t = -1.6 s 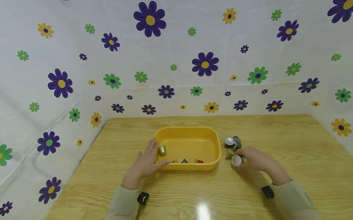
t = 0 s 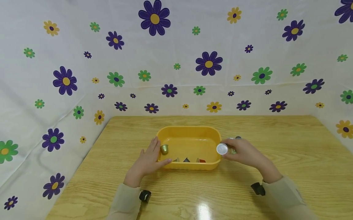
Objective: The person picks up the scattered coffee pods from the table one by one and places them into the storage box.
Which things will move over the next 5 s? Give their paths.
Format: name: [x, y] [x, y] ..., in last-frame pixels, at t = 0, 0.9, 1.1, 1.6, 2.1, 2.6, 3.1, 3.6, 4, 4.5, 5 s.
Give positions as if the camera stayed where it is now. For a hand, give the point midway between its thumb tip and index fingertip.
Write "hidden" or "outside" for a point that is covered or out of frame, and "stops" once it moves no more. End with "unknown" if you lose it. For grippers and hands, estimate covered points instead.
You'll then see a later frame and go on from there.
blue-gray coffee pod: [222, 149] [216, 146] [216, 146] [209, 158] stops
right hand: [213, 148] [207, 145] [207, 145] [207, 144] [207, 145] [207, 144] [211, 144] [220, 146] [223, 146] [227, 148] [230, 150]

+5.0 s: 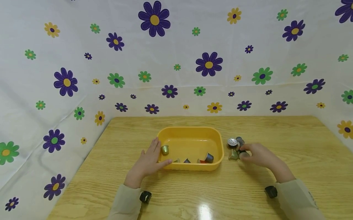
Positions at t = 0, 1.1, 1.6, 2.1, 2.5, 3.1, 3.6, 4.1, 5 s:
black coffee pod: [244, 155] [242, 162] [240, 162] [241, 164] [242, 164] [241, 160] [235, 151] [233, 143] [228, 141]
right hand: [231, 151] [230, 158] [229, 158] [229, 161] [230, 162] [229, 156] [225, 148] [223, 140] [218, 138]

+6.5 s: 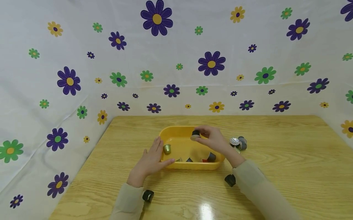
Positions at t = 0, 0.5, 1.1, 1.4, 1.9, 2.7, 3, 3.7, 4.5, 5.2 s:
black coffee pod: [196, 135] [185, 138] [179, 144] [179, 145] [182, 153] stops
right hand: [188, 133] [178, 136] [171, 141] [171, 142] [171, 142] [177, 139] [182, 139] [203, 139] [220, 139] [224, 141]

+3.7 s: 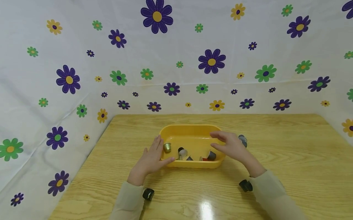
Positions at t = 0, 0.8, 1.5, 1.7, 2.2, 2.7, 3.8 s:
right hand: [203, 138] [220, 138] [224, 140] [224, 142] [223, 146] [224, 149] [226, 154]

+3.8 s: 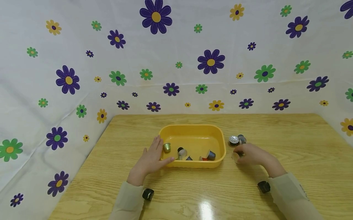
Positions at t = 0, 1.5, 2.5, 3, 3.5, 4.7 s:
olive green coffee pod: [237, 156] [238, 161] [239, 147] [235, 144] [227, 137] [212, 131]
right hand: [226, 154] [226, 157] [227, 145] [224, 142] [216, 135] [202, 130]

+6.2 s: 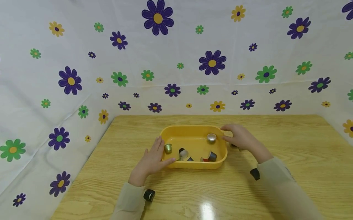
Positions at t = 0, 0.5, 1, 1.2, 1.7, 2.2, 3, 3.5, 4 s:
right hand: [213, 132] [222, 134] [226, 137] [228, 138] [230, 142] [231, 146] [232, 149] [232, 149] [232, 146]

